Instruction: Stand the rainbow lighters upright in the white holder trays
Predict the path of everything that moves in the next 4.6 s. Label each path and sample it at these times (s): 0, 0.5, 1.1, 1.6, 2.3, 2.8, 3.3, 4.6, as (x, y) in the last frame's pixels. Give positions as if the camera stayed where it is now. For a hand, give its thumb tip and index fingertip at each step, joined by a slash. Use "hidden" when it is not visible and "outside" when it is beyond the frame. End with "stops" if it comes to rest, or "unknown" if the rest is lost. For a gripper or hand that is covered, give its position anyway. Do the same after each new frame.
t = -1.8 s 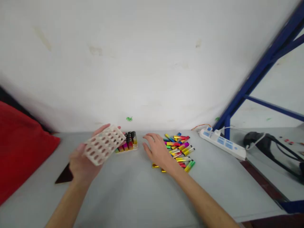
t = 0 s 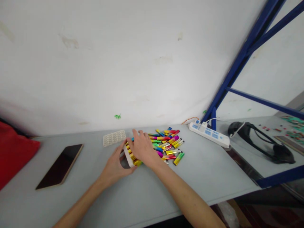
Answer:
white holder tray: (128, 156) (130, 149) (130, 151) (129, 152) (130, 151) (131, 151) (126, 152) (134, 134)
bunch of rainbow lighters: (135, 154) (141, 152) (141, 153) (140, 153) (138, 154) (137, 153) (138, 155) (142, 156)
left hand: (136, 165)/(127, 140) (134, 161)/(132, 134) (135, 165)/(133, 135) (134, 166)/(131, 136) (134, 165)/(130, 136) (134, 165)/(130, 136) (128, 163)/(129, 142) (129, 136)/(131, 132)
right hand: (128, 139)/(133, 133) (137, 135)/(141, 137) (152, 136)/(153, 143) (154, 136)/(152, 138) (139, 145)/(138, 146) (135, 148)/(133, 144) (140, 149)/(139, 147) (163, 130)/(163, 129)

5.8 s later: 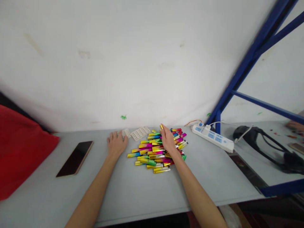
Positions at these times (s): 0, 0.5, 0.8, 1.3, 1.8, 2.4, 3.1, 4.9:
white holder tray: (123, 134) (113, 154) (129, 152) (129, 149) (128, 150) (124, 152) (125, 151) (135, 151)
red and gold lighter: (162, 128) (159, 133) (157, 133) (155, 139) (147, 137) (122, 142) (128, 142) (128, 142)
left hand: (124, 136)/(121, 131) (111, 163)/(111, 150) (127, 160)/(128, 148) (131, 159)/(132, 142) (124, 162)/(124, 144) (125, 160)/(124, 148) (125, 159)/(123, 148) (132, 161)/(129, 148)
right hand: (163, 129)/(160, 125) (156, 129)/(159, 136) (155, 130)/(154, 136) (149, 135)/(154, 144) (144, 136)/(146, 142) (120, 144)/(124, 144) (130, 151)/(132, 147) unknown

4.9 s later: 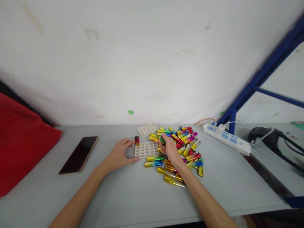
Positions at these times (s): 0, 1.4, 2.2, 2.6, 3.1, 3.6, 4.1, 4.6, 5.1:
white holder tray: (147, 149) (145, 150) (147, 149) (147, 149) (145, 150) (146, 150) (143, 153) (141, 152) (147, 149)
silver and gold lighter: (175, 182) (175, 182) (184, 175) (171, 144) (154, 142) (153, 140) (141, 143) (138, 147) (137, 145)

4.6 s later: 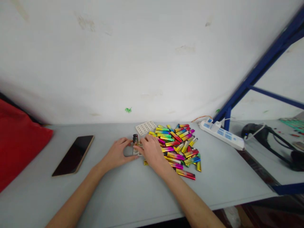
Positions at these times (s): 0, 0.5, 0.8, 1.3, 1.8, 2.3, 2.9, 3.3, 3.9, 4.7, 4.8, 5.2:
white holder tray: (139, 150) (146, 147) (146, 147) (146, 147) (144, 148) (142, 149) (140, 151) (144, 147) stops
red and gold lighter: (176, 136) (176, 136) (177, 137) (175, 133) (156, 139) (152, 144) (143, 145) (138, 148) (134, 147) stops
blue and gold lighter: hidden hidden hidden hidden hidden hidden hidden hidden hidden (170, 127) (172, 126) (161, 130)
right hand: (134, 146)/(139, 145) (177, 138)/(177, 136) (178, 140)/(178, 138) (176, 129)/(176, 131) (150, 132)/(153, 142) (146, 141)/(150, 149) (141, 145)/(142, 148) (135, 150)/(137, 149) (158, 136)/(158, 138) (172, 129)/(171, 127) (172, 127)/(170, 124) (165, 125)/(163, 124)

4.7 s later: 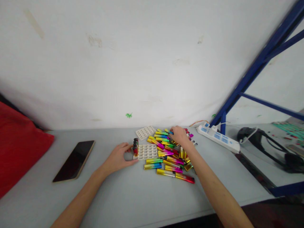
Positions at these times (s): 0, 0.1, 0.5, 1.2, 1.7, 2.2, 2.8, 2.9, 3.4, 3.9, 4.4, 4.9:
white holder tray: (146, 151) (146, 151) (146, 152) (144, 153) (144, 153) (141, 155) (144, 153) (145, 153) stops
blue and gold lighter: (170, 132) (171, 130) (161, 134) (156, 147) (153, 149) (140, 151) (136, 152) (137, 153) (135, 155) stops
green and gold lighter: hidden hidden hidden hidden hidden hidden hidden hidden hidden (166, 134) (172, 130) (159, 140)
right hand: (171, 134)/(170, 131) (171, 131)/(170, 128) (164, 130)/(162, 128) (149, 144)/(152, 152) (146, 146)/(149, 154) (137, 153)/(140, 157) (132, 155)/(138, 153) (133, 157)/(138, 153) (162, 135)/(161, 134) (164, 135)/(164, 135) (171, 126)/(172, 129) (157, 135)/(161, 145)

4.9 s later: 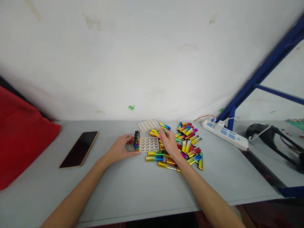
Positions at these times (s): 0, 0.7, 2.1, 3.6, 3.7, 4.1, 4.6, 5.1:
green and gold lighter: (161, 134) (150, 137) (142, 135) stops
blue and gold lighter: (165, 126) (165, 126) (170, 119) hidden (163, 138) (152, 135) (143, 138) (142, 139)
right hand: (159, 128)/(163, 138) (147, 134)/(152, 141) (169, 122)/(170, 120) unknown

